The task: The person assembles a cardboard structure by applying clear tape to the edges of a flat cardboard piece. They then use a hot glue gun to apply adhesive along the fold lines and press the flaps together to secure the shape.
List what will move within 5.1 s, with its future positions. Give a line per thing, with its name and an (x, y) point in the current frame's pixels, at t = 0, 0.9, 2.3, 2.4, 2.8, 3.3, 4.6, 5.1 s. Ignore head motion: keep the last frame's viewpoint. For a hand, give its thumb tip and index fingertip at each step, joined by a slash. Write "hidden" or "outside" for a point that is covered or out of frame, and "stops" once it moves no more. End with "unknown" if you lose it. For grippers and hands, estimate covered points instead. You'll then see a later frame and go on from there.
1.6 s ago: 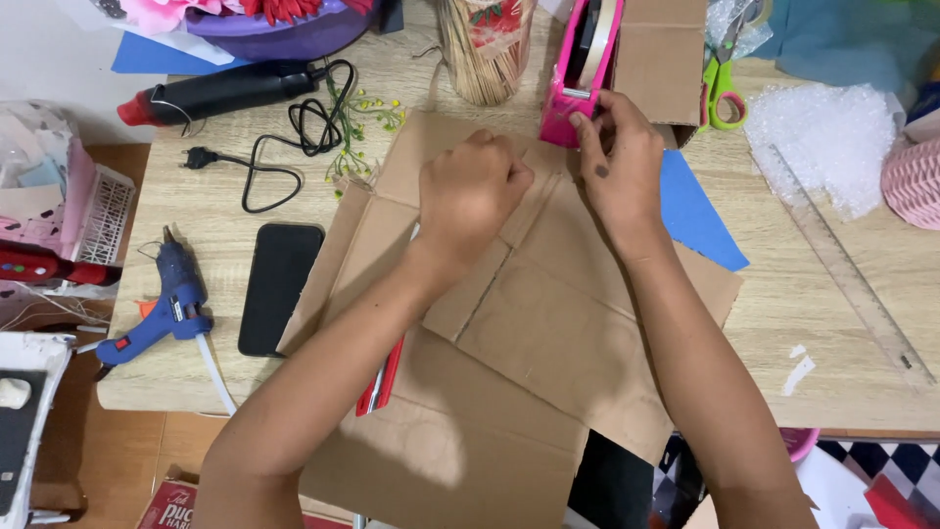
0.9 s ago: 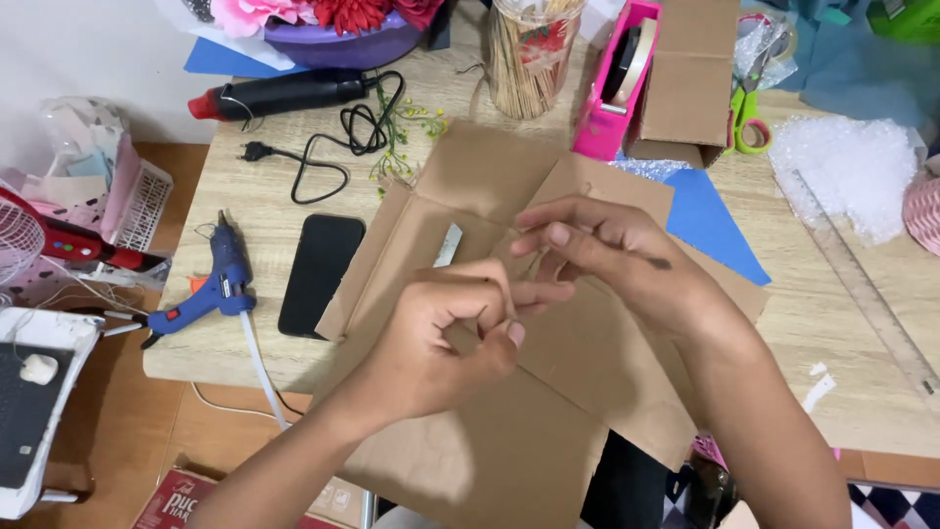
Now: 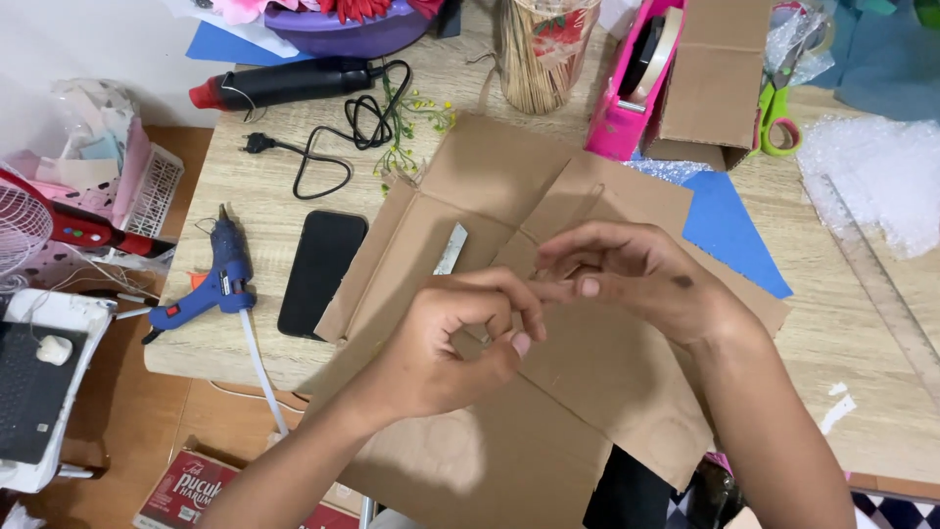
left hand: (530, 336)/(482, 356) (488, 326)/(485, 333) (496, 326)/(475, 355) (496, 328)/(475, 357) (494, 324)/(474, 356) (493, 325)/(471, 355) (514, 354)/(511, 308) (498, 386)/(477, 339)
right hand: (587, 287)/(547, 250) (580, 260)/(576, 245) (546, 254)/(542, 249) (547, 255)/(542, 250) (546, 254)/(542, 246) (546, 253)/(545, 251) (555, 245)/(548, 241) (554, 247)/(547, 242)

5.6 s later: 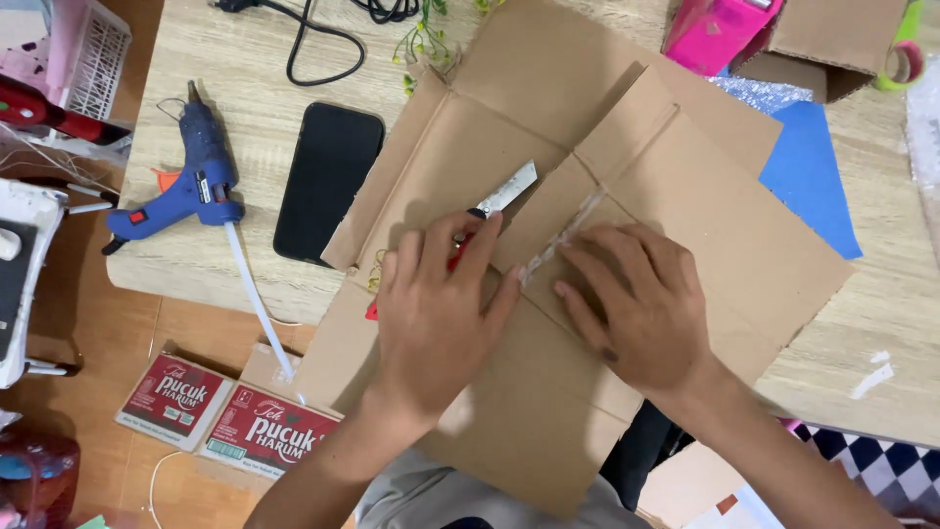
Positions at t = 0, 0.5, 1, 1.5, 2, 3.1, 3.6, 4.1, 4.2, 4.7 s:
small cardboard piece with flaps: (676, 228) (679, 233) (698, 249) (704, 256) (708, 246) (707, 287) (773, 322) (851, 314) (855, 308) (747, 283)
strip of clear tape: (561, 235) (561, 233) (587, 250) (574, 242) hidden (578, 250) (632, 305) (690, 308) (689, 299) (588, 271)
left hand: (515, 265)/(498, 221) (514, 258)/(500, 228) (553, 284)/(557, 273) (531, 279)/(532, 254) (553, 281)/(542, 274) (545, 292)/(533, 286) (590, 318)/(589, 307) (629, 365)/(637, 370) (625, 360)/(631, 357) (548, 293)/(576, 265)
right hand: (563, 273)/(570, 248) (558, 279)/(555, 237) (563, 292)/(598, 239) (568, 295)/(586, 254) (571, 298)/(582, 240) (557, 347)/(551, 330) (604, 372)/(614, 371) (664, 393)/(667, 393) (670, 382)/(669, 382) (588, 320)/(627, 272)

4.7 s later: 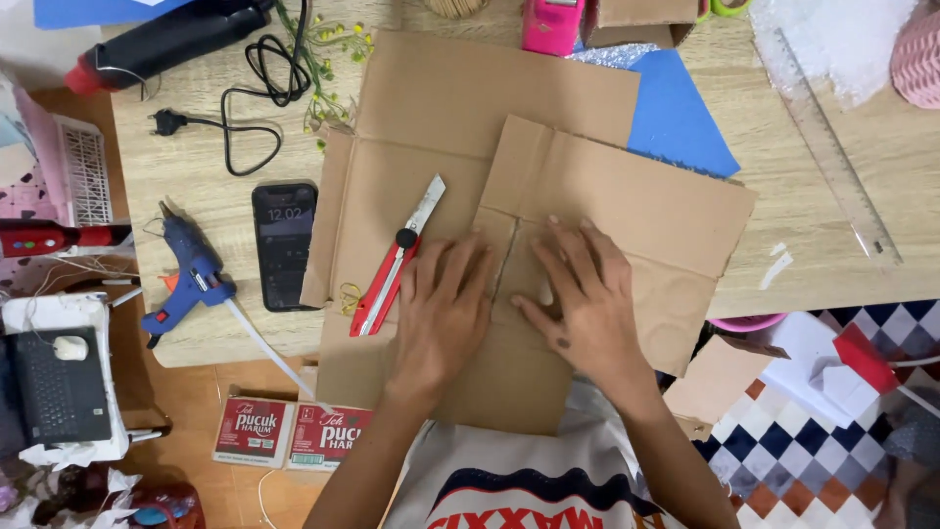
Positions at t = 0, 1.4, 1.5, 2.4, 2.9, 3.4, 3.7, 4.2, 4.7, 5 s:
small cardboard piece with flaps: (609, 242) (591, 255) stops
strip of clear tape: hidden hidden hidden (543, 95) (535, 98) (552, 210) (554, 274) (526, 272) (514, 269) (515, 257)
left hand: (479, 283)/(494, 256) outside outside/(565, 8) (531, 141)/(522, 159) (525, 148)/(515, 163) (531, 250)/(541, 230) (539, 319)/(518, 260) (505, 334)/(506, 317) (499, 326)/(495, 303) (509, 331)/(502, 298)
right hand: (516, 295)/(534, 250) (574, 31)/outside (577, 23)/outside (580, 25)/outside (548, 38)/outside (607, 86)/(621, 22) (589, 172)/(617, 93) (540, 211)/(553, 132) (529, 199)/(518, 153) (533, 192)/(536, 138)

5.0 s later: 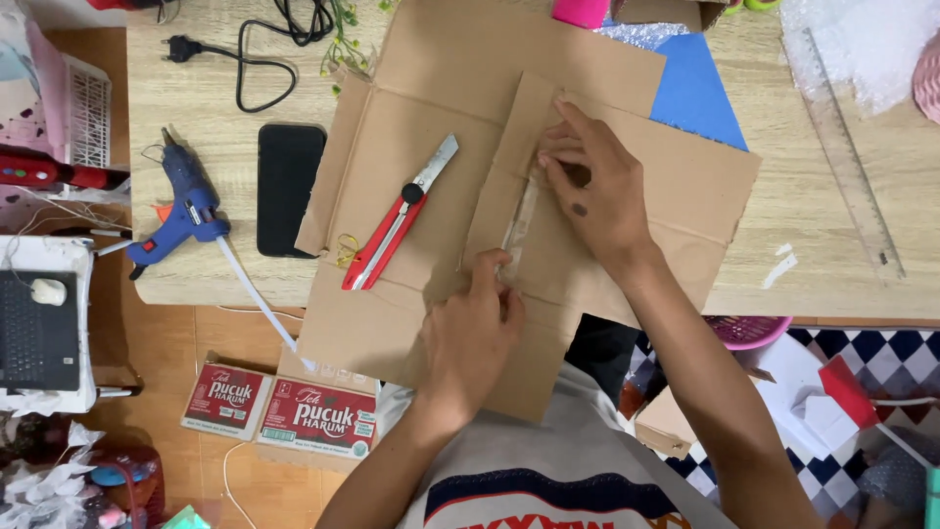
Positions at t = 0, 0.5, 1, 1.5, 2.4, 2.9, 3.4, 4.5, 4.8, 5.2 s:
small cardboard piece with flaps: (605, 206) (605, 206) (605, 206) (605, 206) (605, 206) (605, 206) (605, 206) (622, 198) stops
strip of clear tape: (523, 220) (529, 211) (532, 202) (548, 188) (519, 216) (522, 208) (521, 206) (524, 209) (524, 210) (522, 217)
left hand: (508, 295)/(504, 263) (502, 289)/(494, 273) (518, 252)/(502, 244) (539, 243)/(523, 196) (506, 263)/(501, 238) (499, 253)/(498, 254) (503, 246)/(496, 248) (508, 245)/(504, 248) (505, 260)/(513, 243) (499, 265)/(485, 214)
right hand: (548, 156)/(558, 97) (561, 151)/(574, 100) (571, 151)/(590, 101) (586, 148)/(604, 91) (540, 164)/(550, 122) (539, 166)/(580, 100) (541, 165)/(579, 98) (543, 171)/(567, 98) stops

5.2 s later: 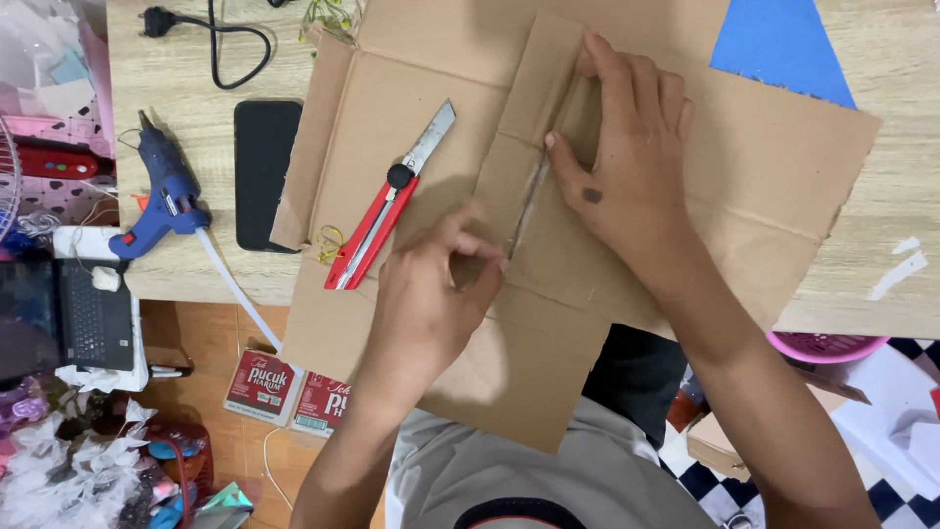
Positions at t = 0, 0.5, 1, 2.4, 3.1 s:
small cardboard piece with flaps: (668, 179) (666, 180) (665, 181) (663, 210) (663, 210)
strip of clear tape: (529, 203) (530, 215) (534, 215) (545, 225) (532, 239)
left hand: (497, 264)/(482, 200) (494, 274)/(490, 251) (532, 265)/(527, 265) (514, 296)/(526, 287) (520, 307)/(520, 257)
right hand: (558, 141)/(588, 39) (557, 145)/(586, 43) (558, 144)/(582, 45) (558, 293)/(554, 302) (571, 246)/(572, 269)

